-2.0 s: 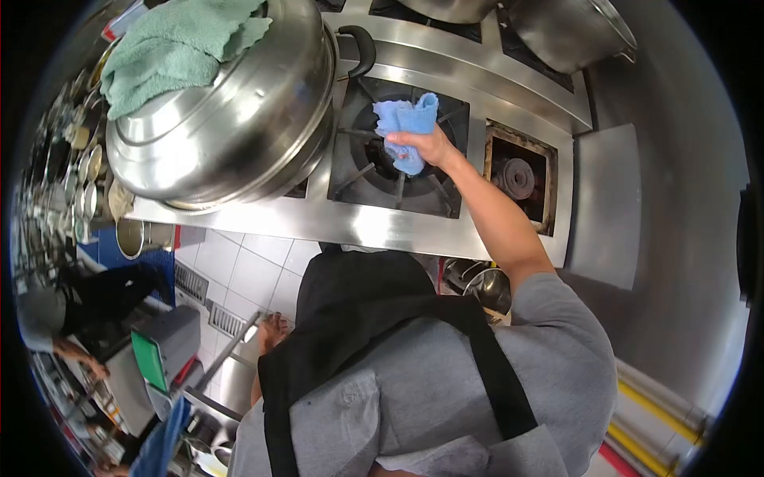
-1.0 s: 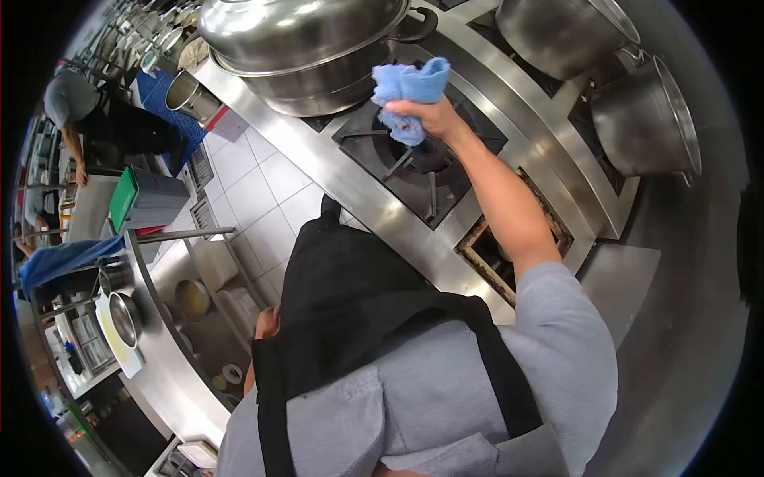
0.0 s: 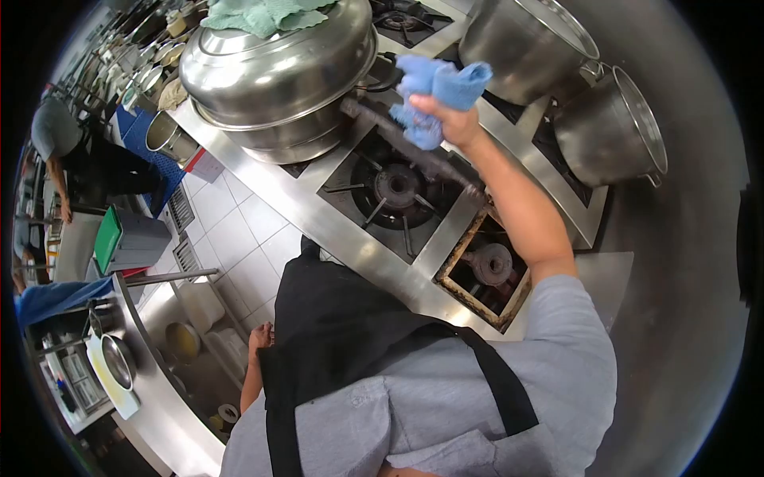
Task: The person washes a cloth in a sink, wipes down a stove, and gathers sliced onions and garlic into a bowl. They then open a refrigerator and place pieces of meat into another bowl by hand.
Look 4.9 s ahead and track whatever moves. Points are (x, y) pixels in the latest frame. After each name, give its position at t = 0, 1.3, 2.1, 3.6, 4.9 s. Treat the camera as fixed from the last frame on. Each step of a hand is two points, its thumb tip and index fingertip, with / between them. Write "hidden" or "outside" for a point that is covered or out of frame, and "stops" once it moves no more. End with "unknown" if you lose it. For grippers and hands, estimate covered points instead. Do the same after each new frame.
small blue cloth: (436, 93) (478, 197) (510, 219) (167, 306) hidden
square cast-iron burner grate: (413, 151) (496, 265) stops
left hand: (268, 319)/(271, 325) (254, 270)/(255, 276) (259, 283)/(255, 288) (80, 344)/(87, 351) (131, 159)/(145, 159)
right hand: (415, 96)/(412, 71) (482, 210)/(485, 199) (507, 223)/(514, 217) (153, 295)/(161, 297) (276, 167)/(272, 181)

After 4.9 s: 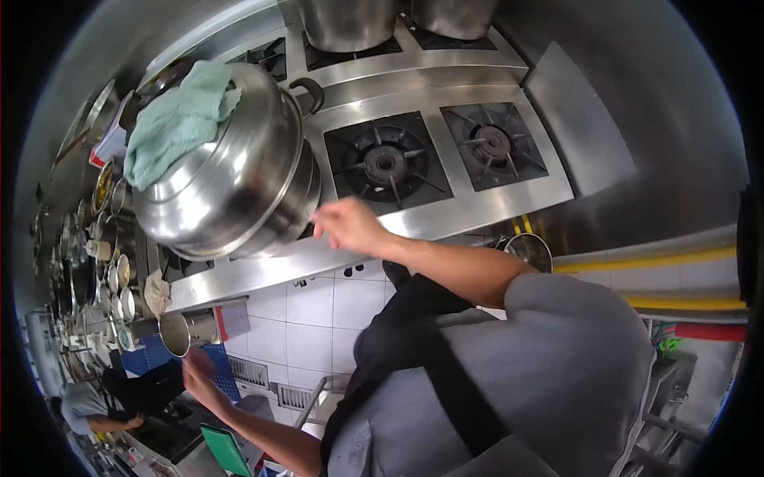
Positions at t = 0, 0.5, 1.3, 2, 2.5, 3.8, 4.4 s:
large steel steamer pot with towel-topped lid: (227, 165) (225, 180) (305, 122) (514, 107) (536, 111) stops
beige wiping rag: (156, 292) hidden hidden hidden hidden (158, 288) (348, 132)
left hand: (186, 357)/(196, 347) (135, 229)/(143, 227) (184, 144)/(194, 143) (428, 38)/(430, 45) (473, 29)/(470, 40) (147, 291)/(143, 298) (243, 241)/(242, 232)
right hand: (315, 217)/(321, 233) (305, 74)/(309, 85) (436, 58)/(425, 63) (616, 138)/(609, 133) (611, 147)/(604, 141) (207, 223)/(209, 228) (356, 103)/(353, 103)

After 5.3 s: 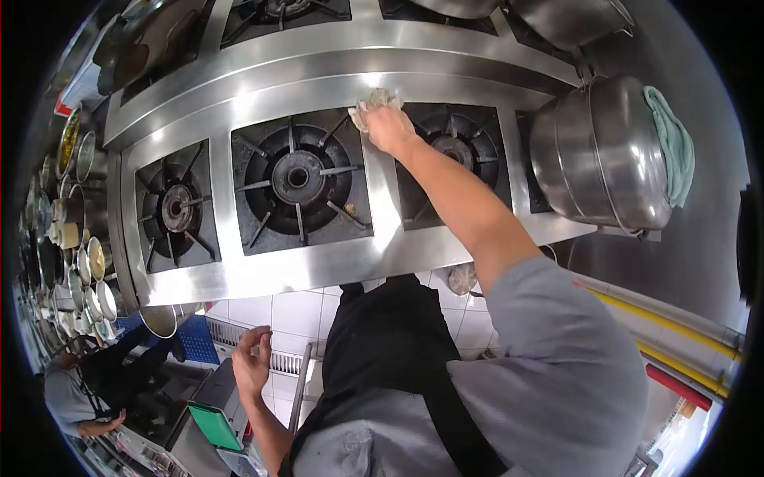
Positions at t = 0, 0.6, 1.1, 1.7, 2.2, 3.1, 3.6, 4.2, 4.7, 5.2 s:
beige wiping rag: (375, 106) (425, 303) (529, 281) (282, 392) (415, 85) (201, 379) (130, 109) (438, 27) (508, 50) (272, 77)
left hand: (264, 332)/(264, 326) (303, 346)/(301, 338) (354, 381)/(353, 374) (313, 413)/(314, 411) (264, 394)/(274, 398) (266, 406)/(273, 395) (293, 404)/(298, 397) (293, 364)/(292, 359) (285, 345)/(287, 343) (281, 357)/(287, 359)
right hand: (369, 119)/(368, 114) (436, 303)/(423, 292) (535, 282)/(542, 271) (276, 385)/(273, 380) (385, 84)/(399, 68) (193, 369)/(192, 367) (121, 138)/(113, 126) (418, 34)/(414, 22) (496, 48)/(496, 40) (313, 59)/(313, 49)

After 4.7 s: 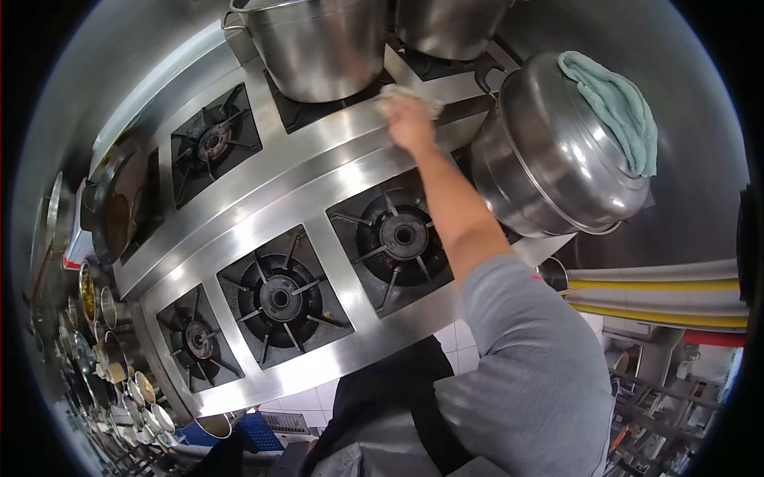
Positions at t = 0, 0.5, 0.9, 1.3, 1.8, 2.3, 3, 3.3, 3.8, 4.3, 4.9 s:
beige wiping rag: (411, 101) (222, 232) (389, 164) (169, 274) (187, 404) (186, 430) (190, 402) (190, 402) (190, 402) (190, 402) hidden
left hand: (324, 426)/(326, 424) (321, 437)/(328, 437) (357, 461)/(365, 456) (344, 461)/(350, 454) (389, 458)/(394, 454) (406, 466)/(412, 458) outside outside outside outside outside
right hand: (397, 108)/(395, 98) (245, 204)/(242, 194) (349, 168)/(361, 154) (168, 295)/(161, 287) (195, 408)/(193, 411) (189, 430)/(179, 430) (260, 436)/(256, 428) outside/(296, 473) (306, 476)/(305, 470) (251, 469)/(250, 463) outside

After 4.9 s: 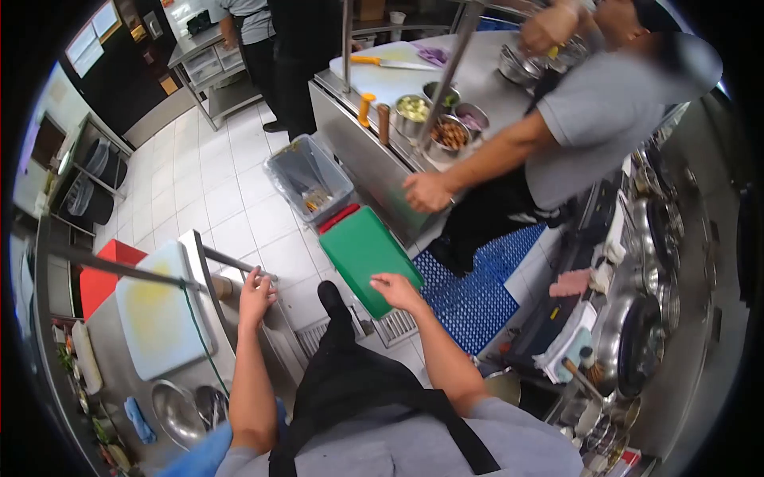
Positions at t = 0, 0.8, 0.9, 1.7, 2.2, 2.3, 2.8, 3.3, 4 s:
left hand: (267, 276)/(259, 265) (196, 183)/(193, 183) (192, 181)/(189, 182) (164, 199)/(166, 206) (136, 158)/(138, 163) (137, 155)/(138, 159) (139, 148)/(139, 152) (157, 77)/(161, 83) (137, 98)/(142, 102)
right hand: (373, 282)/(375, 276) (256, 158)/(260, 160) (252, 155)/(256, 157) (223, 108)/(228, 110) (209, 106)/(224, 118) (214, 113)/(225, 125) (210, 132)/(216, 138) (153, 93)/(158, 81) (138, 104)/(154, 100)

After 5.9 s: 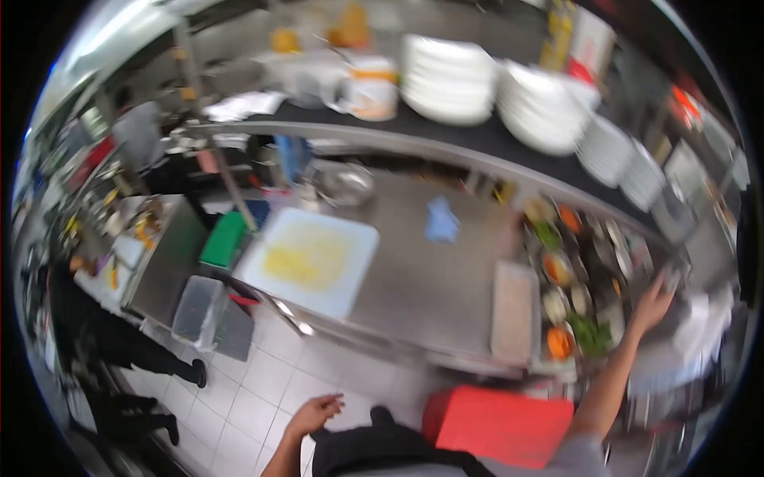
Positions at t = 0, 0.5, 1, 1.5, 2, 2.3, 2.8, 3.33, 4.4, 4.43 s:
small shiny steel bowl: (673, 274) (332, 345) (303, 271) (301, 269) (237, 306) (186, 380) (192, 380) (198, 381) (365, 334) (369, 332)
left hand: (338, 402)/(341, 393) (320, 351)/(323, 342) (291, 280)/(291, 283) (273, 258)/(264, 264) (226, 323)/(228, 319) (180, 394)/(183, 396) (166, 386)/(169, 386) (213, 353)/(218, 350) (349, 344)/(346, 339) (354, 341)/(351, 337)
right hand: (659, 273)/(669, 270) (329, 374)/(329, 363) (380, 386)/(383, 382) (410, 274)/(407, 270) (283, 313)/(279, 311) (202, 321)/(203, 321) (160, 315)/(176, 324) (400, 360)/(410, 357) (698, 243)/(699, 252) (699, 239)/(698, 250)

